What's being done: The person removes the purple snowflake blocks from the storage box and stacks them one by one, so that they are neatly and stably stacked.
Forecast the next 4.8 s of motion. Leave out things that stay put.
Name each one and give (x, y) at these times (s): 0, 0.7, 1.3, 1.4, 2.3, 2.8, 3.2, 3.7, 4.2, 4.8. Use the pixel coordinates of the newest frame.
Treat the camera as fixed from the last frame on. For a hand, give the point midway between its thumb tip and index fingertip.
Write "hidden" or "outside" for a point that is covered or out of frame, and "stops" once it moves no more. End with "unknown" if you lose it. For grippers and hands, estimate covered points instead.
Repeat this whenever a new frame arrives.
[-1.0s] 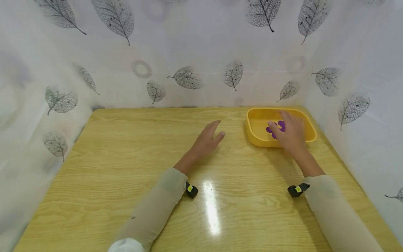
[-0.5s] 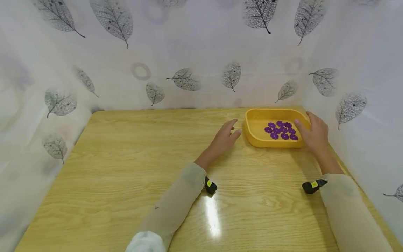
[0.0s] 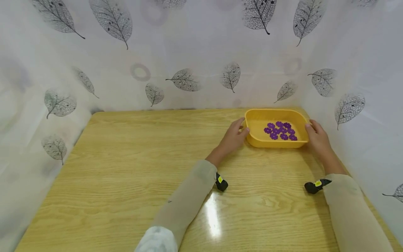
yellow plastic storage box: (278, 129) (277, 128) (272, 129) (271, 130) (258, 131) (249, 132) (243, 132) (235, 134) (225, 138) (213, 141)
left hand: (247, 122) (249, 124) (244, 125) (242, 125) (228, 125) (218, 125) (213, 126) (203, 130) (193, 134) (181, 139)
right hand: (311, 120) (310, 122) (305, 124) (304, 124) (289, 126) (280, 127) (275, 128) (266, 130) (255, 132) (244, 134)

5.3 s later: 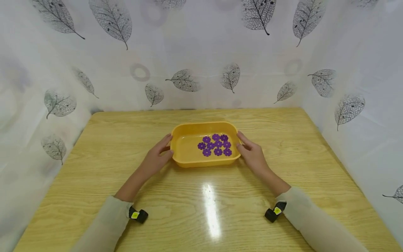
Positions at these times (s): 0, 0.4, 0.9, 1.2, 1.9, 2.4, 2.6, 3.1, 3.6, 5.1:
left hand: (172, 143) (172, 143) (172, 143) (172, 143) (173, 142) (183, 133) (191, 130) (200, 134) (202, 140) (201, 147)

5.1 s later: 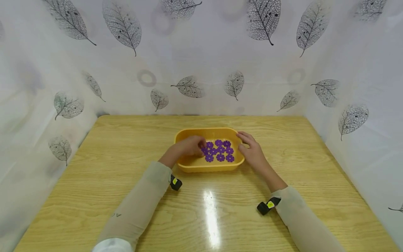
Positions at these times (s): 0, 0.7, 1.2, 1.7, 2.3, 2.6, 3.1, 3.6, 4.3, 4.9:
purple snowflake block: (205, 151) (205, 150) (206, 150) (207, 148) (202, 138) (187, 136) (164, 145) (158, 152) stops
left hand: (204, 152) (206, 152) (206, 152) (207, 151) (203, 140) (187, 139) (164, 146) (158, 154) stops

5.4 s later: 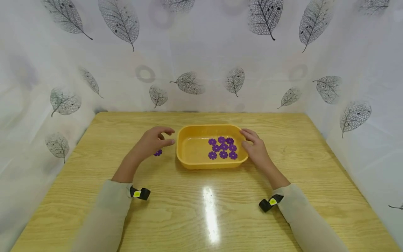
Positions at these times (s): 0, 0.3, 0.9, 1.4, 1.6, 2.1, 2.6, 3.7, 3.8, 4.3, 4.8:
purple snowflake block: (212, 155) (212, 155) (212, 155) (212, 155) (212, 155) (212, 155) (212, 152) (214, 151) (215, 151) (215, 144) (200, 136)
left hand: (174, 137) (192, 137) (210, 148) (213, 156) (213, 157) (213, 157) (213, 154) (215, 154) (216, 154) (215, 146) (201, 139)

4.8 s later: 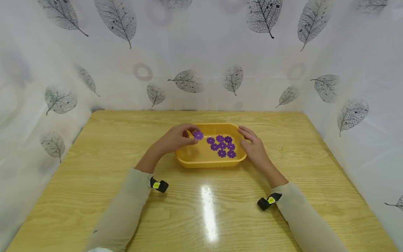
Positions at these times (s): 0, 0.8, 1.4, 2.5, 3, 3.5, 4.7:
purple snowflake block: (198, 135) (162, 140) (154, 147) stops
left hand: (199, 137) (162, 141) (154, 148) (154, 151) (154, 150) (154, 150) (172, 136)

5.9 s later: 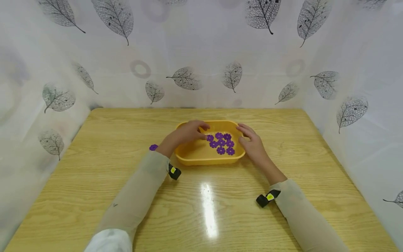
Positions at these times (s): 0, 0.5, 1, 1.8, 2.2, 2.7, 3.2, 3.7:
purple snowflake block: (210, 138) (210, 138) (208, 140) (210, 139) (211, 135) (209, 134) (200, 131) (182, 131)
left hand: (208, 134) (210, 139) (209, 140) (211, 140) (213, 137) (209, 136) (201, 133) (183, 133)

